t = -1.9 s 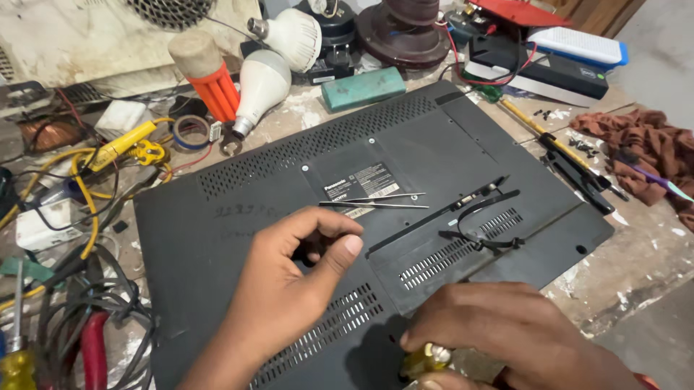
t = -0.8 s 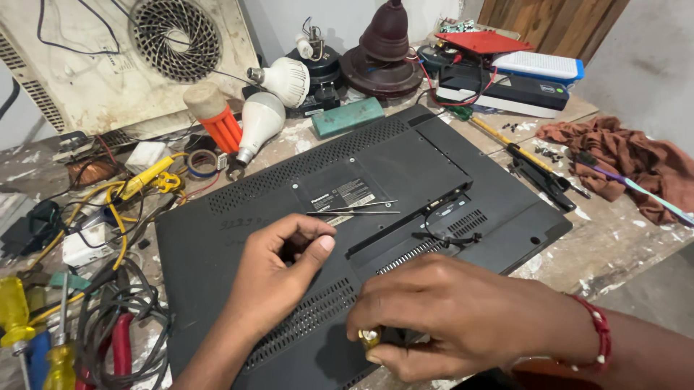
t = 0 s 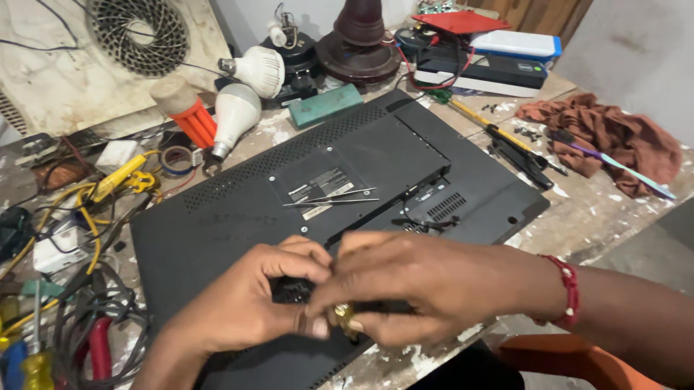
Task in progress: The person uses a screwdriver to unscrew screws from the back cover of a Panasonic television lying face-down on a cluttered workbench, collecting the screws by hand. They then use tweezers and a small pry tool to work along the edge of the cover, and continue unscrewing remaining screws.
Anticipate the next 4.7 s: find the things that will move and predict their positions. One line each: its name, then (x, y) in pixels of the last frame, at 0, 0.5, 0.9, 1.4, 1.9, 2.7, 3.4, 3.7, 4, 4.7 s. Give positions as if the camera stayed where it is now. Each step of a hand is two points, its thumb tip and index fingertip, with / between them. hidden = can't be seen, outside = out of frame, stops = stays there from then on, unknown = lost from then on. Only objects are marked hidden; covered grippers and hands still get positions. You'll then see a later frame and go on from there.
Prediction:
small yellow tester screwdriver: (346, 320) (331, 298) (347, 304) (345, 312) (345, 286) (342, 257) hidden hidden hidden (317, 294)
left hand: (330, 340)/(336, 300) (355, 354)/(359, 316) (339, 346)/(348, 312) (332, 319)/(333, 302) (328, 280)/(329, 263) (311, 242)/(305, 218) (310, 247)/(302, 221) (310, 247)/(300, 221) (311, 247)/(302, 221) (313, 251)/(304, 232)
right hand: (367, 332)/(320, 322) (327, 333)/(318, 283) (335, 324)/(344, 287) (337, 336)/(335, 307) (353, 299)/(337, 264) (347, 238)/(335, 231) (336, 304)/(323, 286) (334, 319)/(317, 292) (354, 318)/(345, 303) (318, 312)/(310, 271)

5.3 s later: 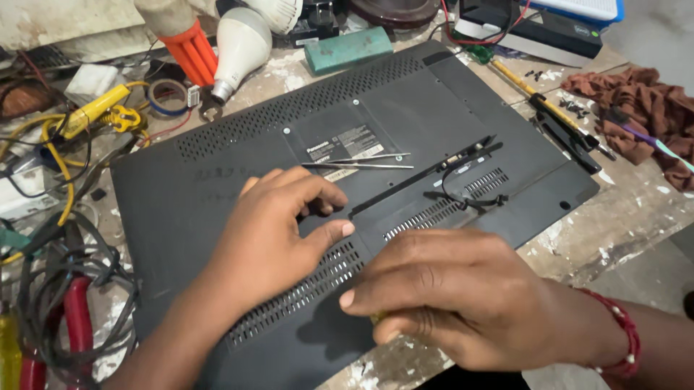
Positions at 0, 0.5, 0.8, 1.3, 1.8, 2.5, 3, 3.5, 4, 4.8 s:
small yellow tester screwdriver: (377, 317) (394, 312) (386, 315) (357, 236) (321, 139) (307, 140) (308, 140) (309, 142) (348, 149) (405, 281)
left hand: (346, 234)/(337, 209) (345, 236)/(339, 211) (345, 238)/(337, 211) (319, 235)/(328, 201) (306, 215)/(304, 202) (298, 206)/(298, 192) (299, 206)/(297, 198) (301, 207)/(299, 191) (308, 226)/(309, 197) (301, 229)/(309, 201)
right hand: (379, 342)/(358, 304) (399, 324)/(380, 280) (397, 330)/(362, 294) (372, 271)/(312, 215) (321, 159)/(309, 109) (305, 158)/(293, 113) (307, 162)/(291, 117) (310, 160)/(292, 115) (347, 164)/(339, 122) (416, 282)/(392, 262)

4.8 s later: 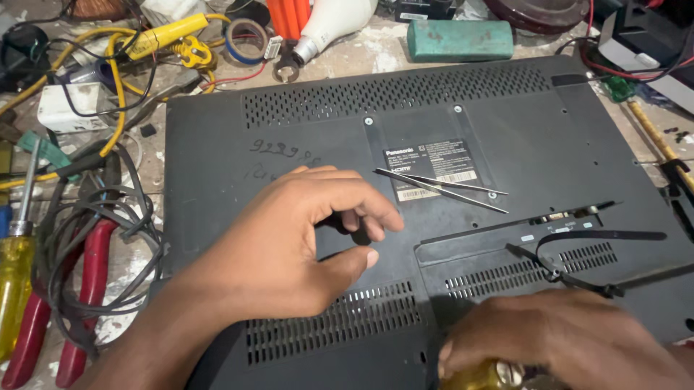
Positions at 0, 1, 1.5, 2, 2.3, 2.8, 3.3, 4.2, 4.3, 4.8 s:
small yellow tester screwdriver: (479, 376) outside outside outside outside outside outside outside outside outside
left hand: (364, 260)/(386, 231) (386, 317)/(403, 291) (395, 322)/(409, 295) (395, 316)/(409, 290) (397, 315)/(410, 289) (394, 316)/(410, 291) outside outside outside outside
right hand: (497, 387)/(465, 340) outside outside outside outside outside outside outside outside outside

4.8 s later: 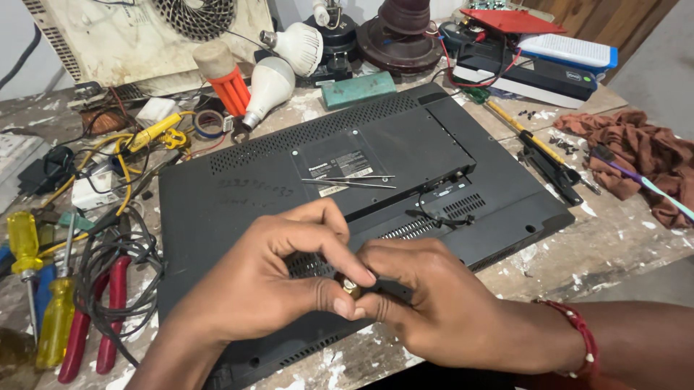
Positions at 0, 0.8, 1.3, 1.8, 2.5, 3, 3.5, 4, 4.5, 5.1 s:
small yellow tester screwdriver: (351, 289) (345, 294) (349, 284) (343, 287) (343, 297) (342, 286) (342, 277) (337, 280) stops
left hand: (353, 312)/(363, 281) (351, 331)/(339, 291) (339, 325)/(343, 273) (338, 315)/(354, 266) (352, 332)/(322, 294) (346, 315)/(345, 288) (346, 313)/(358, 272) (343, 314)/(340, 273) (340, 309)/(341, 274) (339, 303)/(343, 265)
right hand: (348, 309)/(363, 294) (338, 316)/(358, 294) (337, 309)/(342, 290) (340, 306)/(345, 300) (341, 319)/(339, 292) (337, 339)/(349, 299) (346, 297)/(345, 288) (328, 307)/(345, 287) (338, 304)/(341, 290) (340, 296)/(345, 292)

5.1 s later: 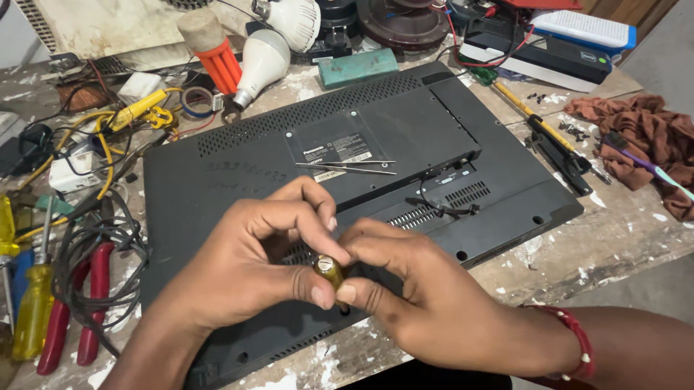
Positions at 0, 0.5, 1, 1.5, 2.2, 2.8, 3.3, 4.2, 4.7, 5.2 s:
small yellow tester screwdriver: (330, 273) (342, 276) (342, 278) (331, 292) (333, 285) (334, 279) (332, 279) (328, 280) (341, 287) (335, 272)
left hand: (332, 302)/(337, 261) (324, 319)/(338, 259) (310, 208)/(310, 206) (314, 216)/(313, 208) (312, 218)/(311, 213) (313, 221)/(313, 213) (314, 223)/(313, 217) (315, 229)/(315, 218) stops
right hand: (334, 295)/(339, 290) (333, 302)/(354, 285) (343, 299)/(315, 262) (343, 303)/(299, 277) (339, 317)/(282, 288) (338, 295)/(309, 230) (330, 302)/(309, 260) (337, 291)/(307, 266) (336, 308)/(303, 269) (340, 283)/(306, 237)

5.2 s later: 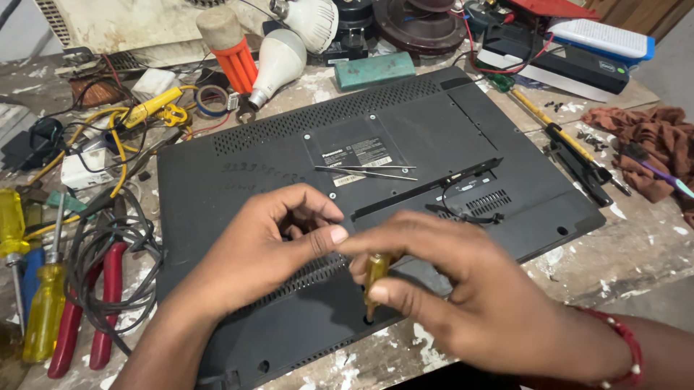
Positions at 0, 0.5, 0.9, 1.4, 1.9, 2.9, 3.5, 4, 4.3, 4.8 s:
small yellow tester screwdriver: (375, 284) (397, 201) (394, 202) (390, 215) (372, 267) hidden (358, 289) (385, 327) (380, 287) (378, 290)
right hand: (379, 296)/(345, 246) (407, 188)/(396, 158) (409, 185)/(399, 162) (404, 204)/(399, 175) (391, 268)/(379, 245) (395, 289)/(379, 272) (368, 305)/(341, 266) (394, 327)/(368, 306) (396, 299)/(372, 262) (395, 304)/(364, 257)

